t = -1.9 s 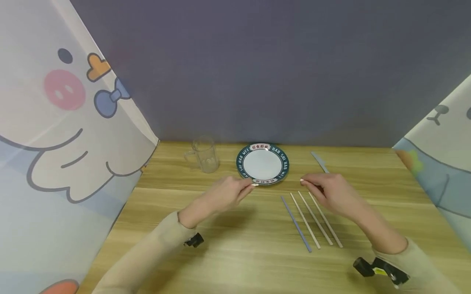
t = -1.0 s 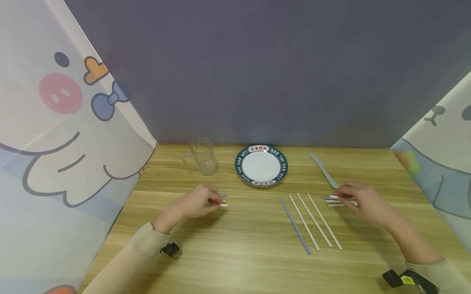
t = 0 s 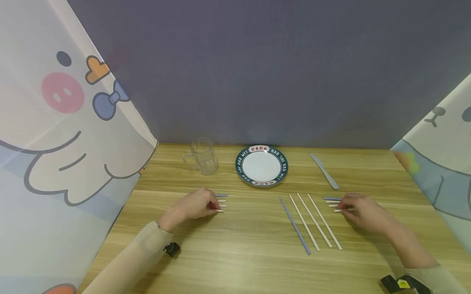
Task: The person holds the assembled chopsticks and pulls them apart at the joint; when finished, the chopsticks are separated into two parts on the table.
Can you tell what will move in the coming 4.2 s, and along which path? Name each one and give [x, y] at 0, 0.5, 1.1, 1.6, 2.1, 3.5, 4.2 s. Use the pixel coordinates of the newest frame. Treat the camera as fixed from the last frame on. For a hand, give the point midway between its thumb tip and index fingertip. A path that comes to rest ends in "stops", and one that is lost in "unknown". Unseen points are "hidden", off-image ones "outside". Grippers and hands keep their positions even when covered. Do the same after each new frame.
blue chopstick tip half: [288, 212] [288, 212] [288, 212] [287, 213] [282, 218] [263, 193] [255, 193]
blue chopstick handle half: [302, 240] [302, 240] [302, 240] [303, 240] [300, 233] [287, 193] [289, 193]
left hand: [215, 215] [223, 212] [276, 214] [288, 225] [284, 224] [272, 198] [266, 197]
right hand: [345, 216] [344, 214] [315, 217] [297, 234] [295, 236] [280, 199] [282, 197]

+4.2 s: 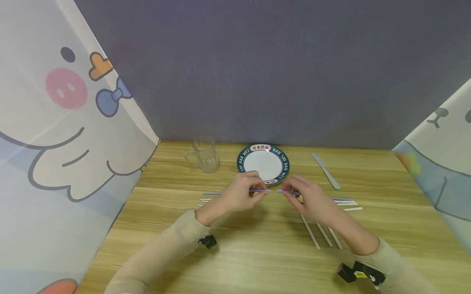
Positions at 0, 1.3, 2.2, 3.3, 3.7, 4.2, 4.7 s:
blue chopstick tip half: [257, 191] [220, 200] [214, 213] hidden hidden [208, 214] [208, 214]
blue chopstick handle half: [291, 192] [337, 201] [349, 213] [349, 219] [351, 219] stops
left hand: [267, 196] [226, 206] [218, 220] [224, 216] [267, 214] [298, 220] [302, 219]
right hand: [284, 196] [334, 206] [347, 222] [344, 223] [329, 220] [311, 235] [309, 238]

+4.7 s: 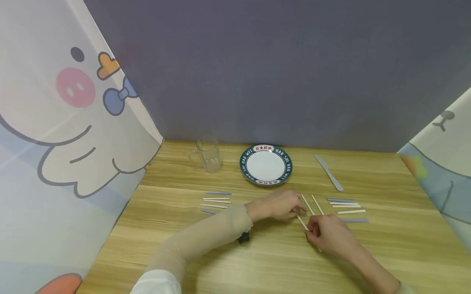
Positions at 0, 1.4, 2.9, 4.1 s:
white chopstick tip half: [297, 216] [265, 202] [266, 202] [235, 183]
white chopstick handle half: [313, 238] [288, 205] [289, 204] hidden
left hand: [304, 220] [274, 209] [276, 209] [244, 190]
right hand: [311, 239] [279, 210] [283, 207] unknown

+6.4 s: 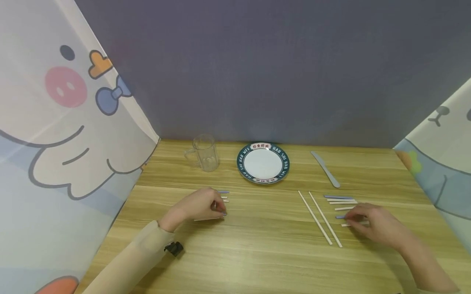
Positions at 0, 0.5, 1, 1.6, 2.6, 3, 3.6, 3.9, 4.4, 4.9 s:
white chopstick tip half: [307, 204] [307, 204] [309, 209] [295, 208] [263, 201] [261, 199] [262, 197] [262, 197] [262, 196] [228, 182]
white chopstick handle half: [323, 231] [323, 231] [323, 232] [318, 216] [284, 202] [283, 199] [284, 198] [285, 197] [284, 196] [312, 199]
left hand: [222, 219] [283, 208] [310, 217] [294, 213] [275, 207] [272, 206] [272, 203] [272, 202] [272, 201] [239, 187]
right hand: [352, 227] [325, 228] [321, 234] [313, 220] [282, 210] [279, 207] [277, 202] stops

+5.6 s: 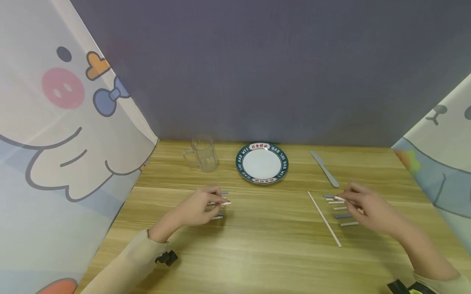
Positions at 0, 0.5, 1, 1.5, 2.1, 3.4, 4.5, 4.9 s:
white chopstick tip half: [219, 204] [213, 225] [212, 226] [212, 227] hidden [210, 242] stops
white chopstick handle half: [346, 202] [353, 224] [361, 229] [362, 230] hidden [373, 234] stops
white chopstick tip half: [316, 205] [316, 205] [316, 205] [316, 205] [316, 205] [315, 212] [273, 201] [265, 203]
white chopstick handle half: [333, 233] [333, 233] [333, 233] [333, 233] [333, 233] [334, 234] [298, 205] [287, 208]
left hand: [222, 209] [214, 231] [211, 232] [216, 230] [277, 203] [315, 213] [281, 207] [268, 210]
right hand: [345, 204] [359, 230] [362, 236] [359, 236] [347, 226] [334, 234] [291, 207] [283, 211]

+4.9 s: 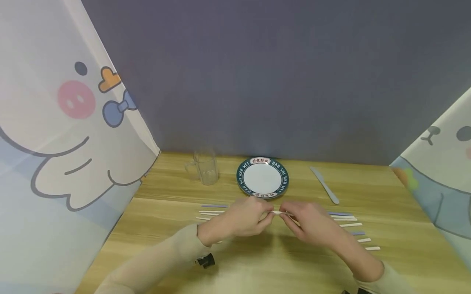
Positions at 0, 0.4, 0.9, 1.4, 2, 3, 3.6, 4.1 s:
white chopstick handle half: [289, 215] [289, 216] [285, 219] [286, 218] [288, 212] [289, 213] [289, 214] [317, 197]
right hand: [283, 223] [286, 225] [283, 229] [285, 228] [286, 223] [289, 222] [288, 223] [309, 204]

